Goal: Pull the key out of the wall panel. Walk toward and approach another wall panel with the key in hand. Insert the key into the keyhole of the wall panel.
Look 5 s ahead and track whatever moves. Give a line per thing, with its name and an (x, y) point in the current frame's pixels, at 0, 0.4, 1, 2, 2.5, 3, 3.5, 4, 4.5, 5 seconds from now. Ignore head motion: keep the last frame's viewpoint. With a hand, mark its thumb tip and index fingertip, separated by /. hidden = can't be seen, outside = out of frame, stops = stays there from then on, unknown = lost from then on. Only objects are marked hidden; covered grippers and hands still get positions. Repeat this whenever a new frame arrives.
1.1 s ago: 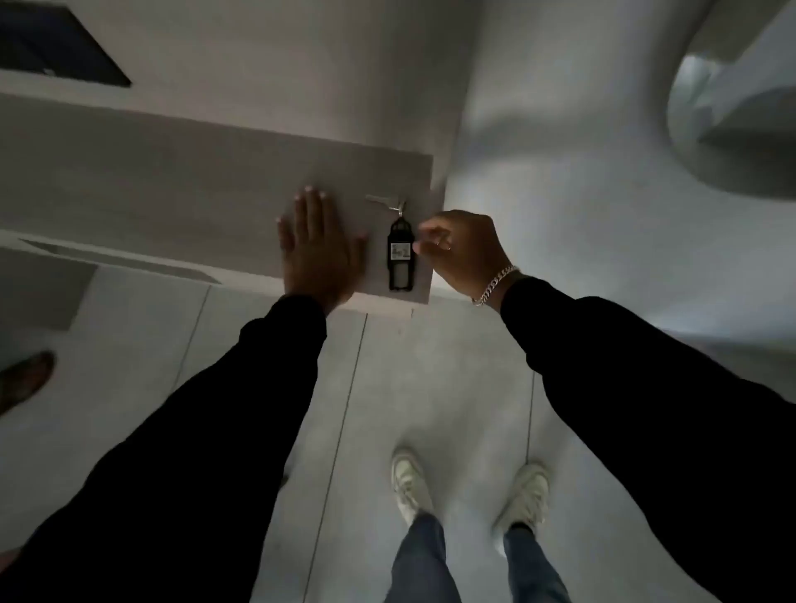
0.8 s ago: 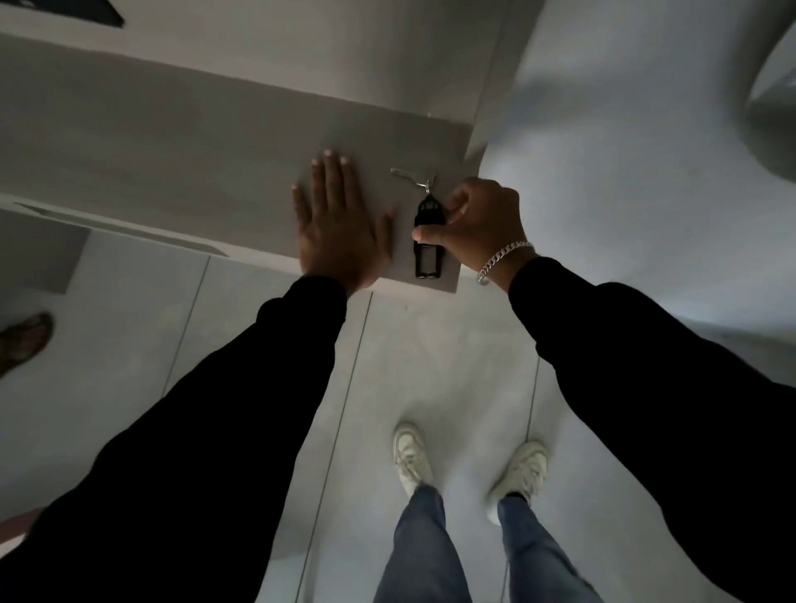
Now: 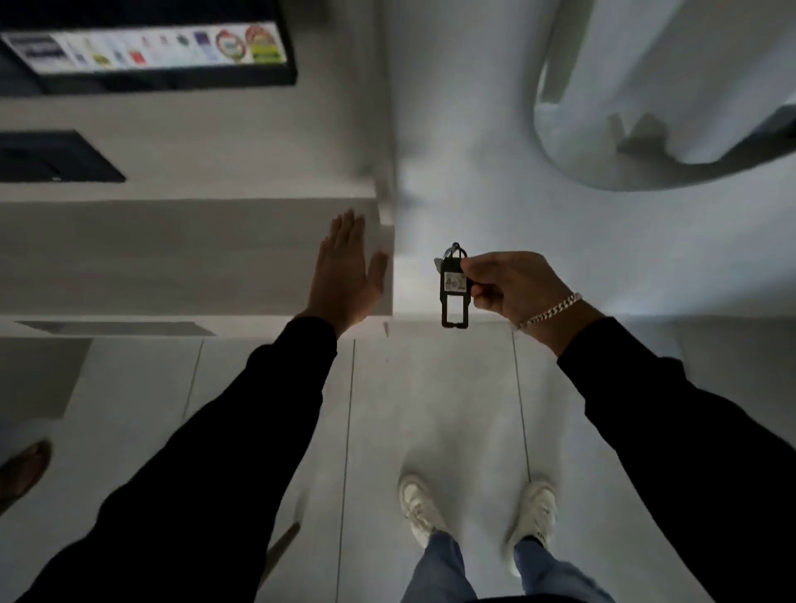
key with black numbered fob: (454, 283) (746, 307) outside outside outside hidden hidden hidden hidden hidden
left hand: (384, 249)/(359, 213) (706, 223)/(682, 155) outside unknown
right hand: (466, 269)/(467, 271) (764, 290)/(745, 290) outside outside outside unknown

